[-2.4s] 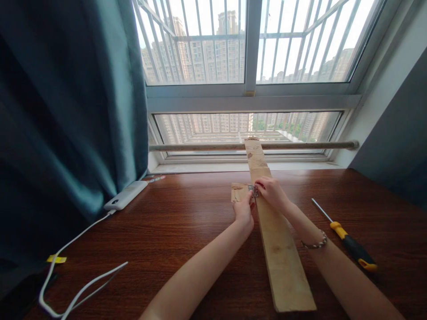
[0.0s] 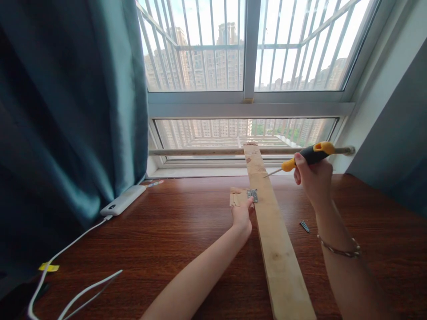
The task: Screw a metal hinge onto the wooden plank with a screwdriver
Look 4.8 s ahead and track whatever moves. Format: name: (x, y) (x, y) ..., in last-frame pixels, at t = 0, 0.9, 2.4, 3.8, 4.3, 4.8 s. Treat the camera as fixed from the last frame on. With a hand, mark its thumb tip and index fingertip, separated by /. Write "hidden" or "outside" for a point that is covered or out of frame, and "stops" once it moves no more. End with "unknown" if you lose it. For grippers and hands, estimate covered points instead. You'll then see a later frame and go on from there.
yellow and black screwdriver: (299, 161) (281, 167) (272, 169) (272, 166) (269, 168) (266, 168)
right hand: (294, 156)/(297, 168) (276, 161)/(283, 170) (265, 171)/(272, 169) (261, 169)/(272, 166) (262, 173)/(264, 168) (257, 174)/(259, 167)

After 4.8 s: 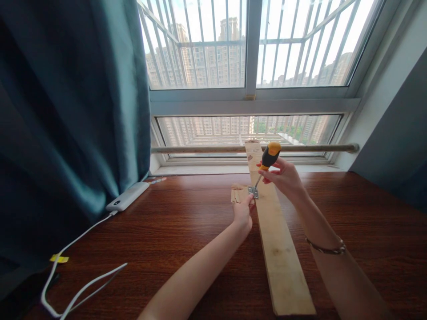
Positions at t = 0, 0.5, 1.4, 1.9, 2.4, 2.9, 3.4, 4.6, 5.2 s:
yellow and black screwdriver: (266, 164) (265, 164) (265, 165) (265, 165) (263, 166) (266, 164) (259, 164) (322, 184) (337, 217)
right hand: (258, 170)/(260, 163) (254, 170)/(262, 164) (255, 169)/(259, 161) (253, 170)/(263, 168) (259, 173)/(259, 166) (256, 169)/(260, 165) (255, 171)/(255, 165) (313, 183)/(318, 184) (330, 211)/(328, 201)

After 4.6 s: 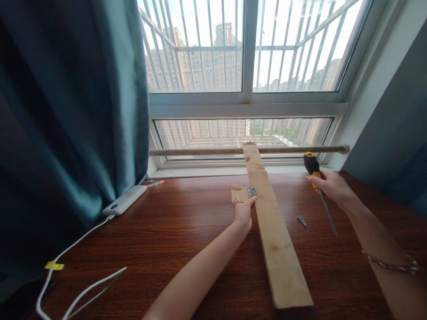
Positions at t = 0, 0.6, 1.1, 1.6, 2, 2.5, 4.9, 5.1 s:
yellow and black screwdriver: (316, 182) (330, 214) (331, 213) (335, 216) (335, 216) (335, 216) hidden (327, 173)
right hand: (308, 182)/(312, 183) (324, 209)/(322, 199) (325, 210)/(325, 200) (304, 215)/(302, 216) (304, 216)/(303, 218) (305, 212)/(304, 213) unknown

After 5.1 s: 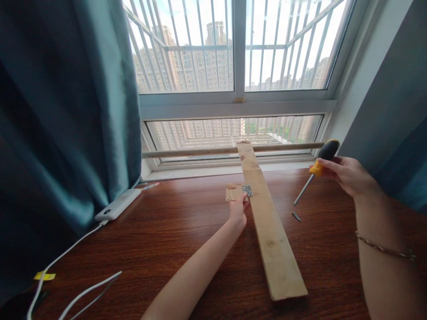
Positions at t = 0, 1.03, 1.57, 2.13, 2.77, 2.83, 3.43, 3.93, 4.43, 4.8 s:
yellow and black screwdriver: (317, 168) (277, 173) (274, 175) (270, 176) (273, 179) (274, 179) (273, 179) (275, 177) (318, 172) (321, 207)
right hand: (317, 163)/(317, 163) (275, 172)/(280, 168) (271, 177)/(274, 172) (263, 179)/(274, 173) (264, 180)/(270, 175) (265, 178)/(270, 175) (267, 183)/(272, 179) (270, 179)/(274, 177) (319, 159)/(315, 164) (310, 198)/(310, 189)

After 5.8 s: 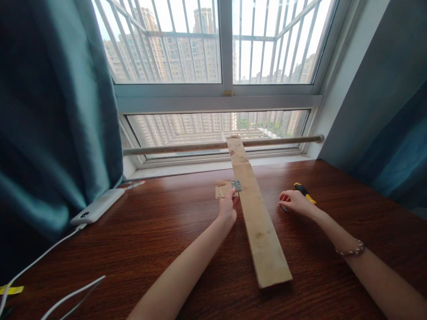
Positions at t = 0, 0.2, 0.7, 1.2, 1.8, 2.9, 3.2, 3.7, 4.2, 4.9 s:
small metal screw: (283, 206) (280, 206) (280, 205) (280, 204) (241, 180) (235, 182) stops
right hand: (280, 202)/(281, 201) (279, 206)/(281, 206) (281, 204)/(282, 206) (280, 203)/(281, 205) (244, 177)/(242, 177) (236, 179)/(233, 180) (237, 179)/(234, 181) (240, 176)/(237, 176) (237, 180)/(234, 183) (239, 178)/(238, 183)

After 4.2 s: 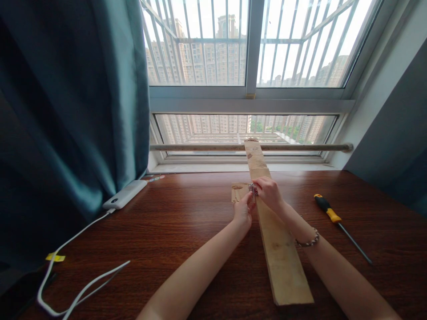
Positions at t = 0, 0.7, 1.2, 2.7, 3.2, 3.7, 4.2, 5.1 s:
small metal screw: (253, 186) (255, 185) (262, 179) (253, 185) stops
right hand: (255, 184)/(251, 186) (257, 183)/(255, 187) (261, 176)/(260, 182) (255, 183)/(252, 186) (255, 183)/(253, 185) (254, 183)/(253, 187) (253, 184)/(248, 186) (288, 179)/(289, 177)

